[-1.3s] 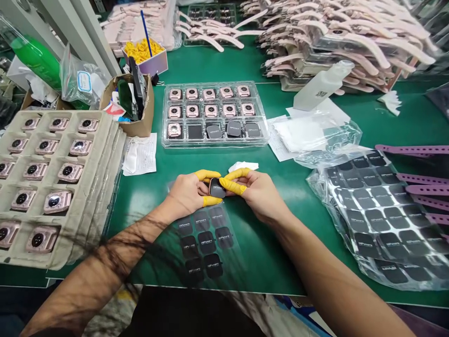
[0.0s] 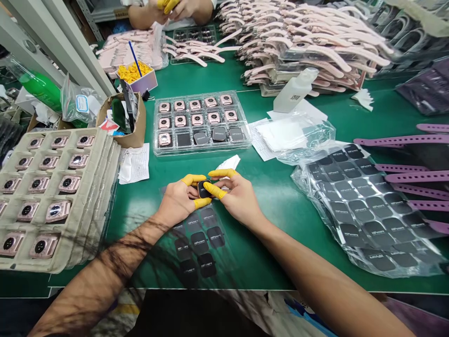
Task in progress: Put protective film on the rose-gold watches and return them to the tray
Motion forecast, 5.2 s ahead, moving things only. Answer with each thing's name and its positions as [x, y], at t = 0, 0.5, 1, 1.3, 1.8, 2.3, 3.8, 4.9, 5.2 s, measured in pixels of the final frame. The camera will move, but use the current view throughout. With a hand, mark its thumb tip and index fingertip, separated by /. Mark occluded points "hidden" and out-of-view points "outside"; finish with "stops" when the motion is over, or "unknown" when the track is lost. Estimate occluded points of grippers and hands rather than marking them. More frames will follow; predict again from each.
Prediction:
rose-gold watch body: [204, 190] [204, 190] [205, 187] [206, 188] [206, 189] [206, 189] [182, 140] stops
rose-gold watch body: [165, 139] [165, 139] [165, 139] [165, 139] [165, 139] [165, 139] [163, 141] [205, 183] [208, 183]
black protective film: [205, 190] [205, 190] [204, 187] [205, 188] [206, 189] [205, 189] [182, 140] stops
left hand: [210, 202]/[206, 182] [209, 203]/[207, 183] [210, 200]/[204, 180] [209, 201]/[206, 181] [208, 202]/[206, 181] [210, 202]/[206, 182] [161, 141]/[162, 140] [215, 198]/[207, 176] [214, 199]/[209, 178]

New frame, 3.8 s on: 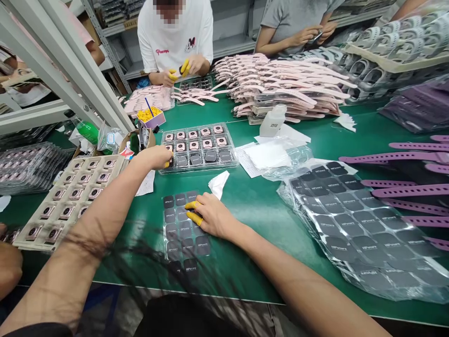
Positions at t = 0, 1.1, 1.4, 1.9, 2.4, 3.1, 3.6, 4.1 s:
rose-gold watch body: [168, 162] [197, 194] stops
small white wipe: [218, 183] [218, 183] [218, 183] [219, 184] [194, 189] [210, 180] [220, 187] [220, 187]
black protective film: [191, 268] [191, 268] [191, 268] [191, 268] [191, 268] [191, 268] [191, 268] [192, 255]
left hand: [167, 162]/[167, 162] [206, 207]/[200, 189] [204, 208]/[202, 191] [204, 206]/[197, 188] [205, 207]/[200, 191] [204, 204]/[198, 188] stops
right hand: [189, 215]/[187, 209] [202, 196]/[201, 191] [208, 197]/[213, 201] [220, 181]/[222, 181] [205, 191]/[202, 190] [209, 186]/[212, 188] [199, 265]/[193, 241] [203, 249]/[200, 244]

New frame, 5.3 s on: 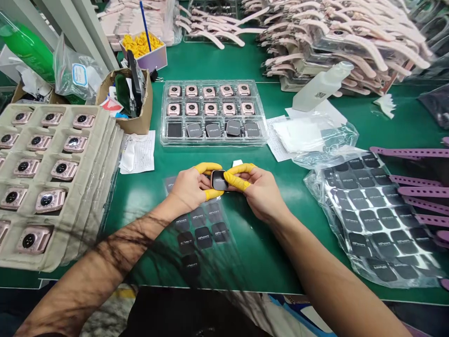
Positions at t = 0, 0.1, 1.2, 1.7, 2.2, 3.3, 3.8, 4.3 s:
rose-gold watch body: [220, 181] [220, 180] [189, 140] [173, 126] hidden [176, 132] stops
rose-gold watch body: [248, 109] [248, 109] [248, 109] [248, 109] [248, 109] [231, 124] [214, 182] [208, 178]
black protective film: [220, 181] [221, 179] [190, 139] [173, 126] hidden [176, 132] stops
left hand: [223, 195]/[221, 172] [223, 195]/[221, 172] [203, 153]/[189, 132] [185, 125]/[178, 122] [192, 130]/[191, 115] [241, 117]/[241, 116] [235, 192]/[217, 179] [227, 193]/[212, 171]
right hand: [223, 180]/[228, 176] [223, 179]/[228, 175] [204, 199]/[199, 188] [206, 199]/[200, 188] [203, 198]/[199, 187] [246, 173]/[244, 162] [225, 197]/[228, 189] [242, 195]/[235, 187]

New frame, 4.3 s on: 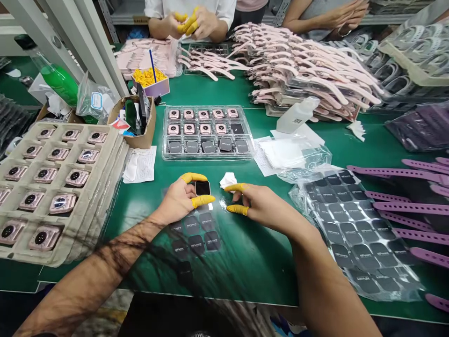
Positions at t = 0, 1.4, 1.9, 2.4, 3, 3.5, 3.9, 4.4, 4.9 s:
rose-gold watch body: [202, 188] [209, 191] [209, 190] [209, 189] [210, 190] [213, 192] [213, 198] [213, 198] [206, 193]
black protective film: [184, 271] [184, 271] [181, 252] [187, 269] [180, 251] [199, 222] [214, 198] [214, 198] [207, 193]
left hand: [217, 202]/[205, 183] [213, 205]/[208, 184] [212, 205]/[208, 185] [212, 204]/[208, 182] [211, 205]/[208, 184] [213, 209]/[211, 188] [212, 210]/[214, 191] [214, 211]/[212, 192] [216, 207]/[208, 185]
right hand: [233, 205]/[227, 198] [199, 276]/[188, 248] [194, 247]/[187, 247] [194, 268]/[175, 254] [199, 243]/[183, 244] [232, 240]/[226, 234] [212, 193]/[218, 192] [210, 191]/[217, 192] [210, 207]/[204, 190]

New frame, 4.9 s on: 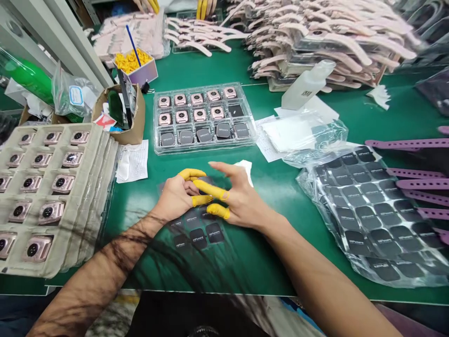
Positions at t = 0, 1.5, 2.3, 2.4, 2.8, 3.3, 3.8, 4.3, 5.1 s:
rose-gold watch body: [204, 186] hidden [234, 109] stops
rose-gold watch body: [217, 112] hidden [202, 193] [196, 188] [201, 184] [200, 189] [203, 193] [200, 193] [198, 187]
small white wipe: [244, 169] [244, 169] [244, 169] [244, 169] [243, 166] [208, 190] [207, 192] [197, 187] [218, 171]
black protective film: [204, 186] hidden [234, 109] stops
black protective film: [214, 232] [214, 232] [214, 232] [214, 232] [214, 232] [214, 232] [214, 232] [214, 232] [209, 220]
right hand: [208, 203]/[199, 185] [201, 198]/[195, 187] [223, 200]/[225, 201] [226, 193]/[234, 199] [239, 174]/[244, 168] [206, 194]/[205, 193] [207, 196]/[204, 194] [204, 185]/[210, 189] [216, 215]/[211, 213]

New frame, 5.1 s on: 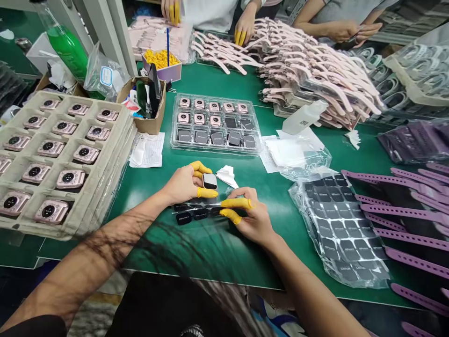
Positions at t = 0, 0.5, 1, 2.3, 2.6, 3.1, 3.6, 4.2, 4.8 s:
rose-gold watch body: [210, 181] [212, 184] [215, 188] [234, 114] [232, 118] stops
rose-gold watch body: [215, 121] [215, 121] [215, 121] hidden hidden [216, 118] [224, 142] [215, 180] [211, 174]
black protective film: [216, 212] [220, 182] [215, 187] [234, 114] [232, 118] stops
left hand: [217, 200]/[210, 176] [218, 200]/[213, 179] [216, 202]/[214, 185] [241, 126]/[231, 113] [235, 111]/[228, 113] [217, 121]/[224, 117] [240, 139]/[231, 139] [230, 178]/[221, 179] [222, 191]/[215, 167]
right hand: [223, 208]/[219, 205] [226, 180]/[227, 177] [217, 187]/[220, 185] [206, 193]/[204, 187] [208, 191]/[206, 189] [207, 195]/[202, 190] [244, 177]/[245, 165] [248, 179]/[242, 178] [232, 173]/[231, 173]

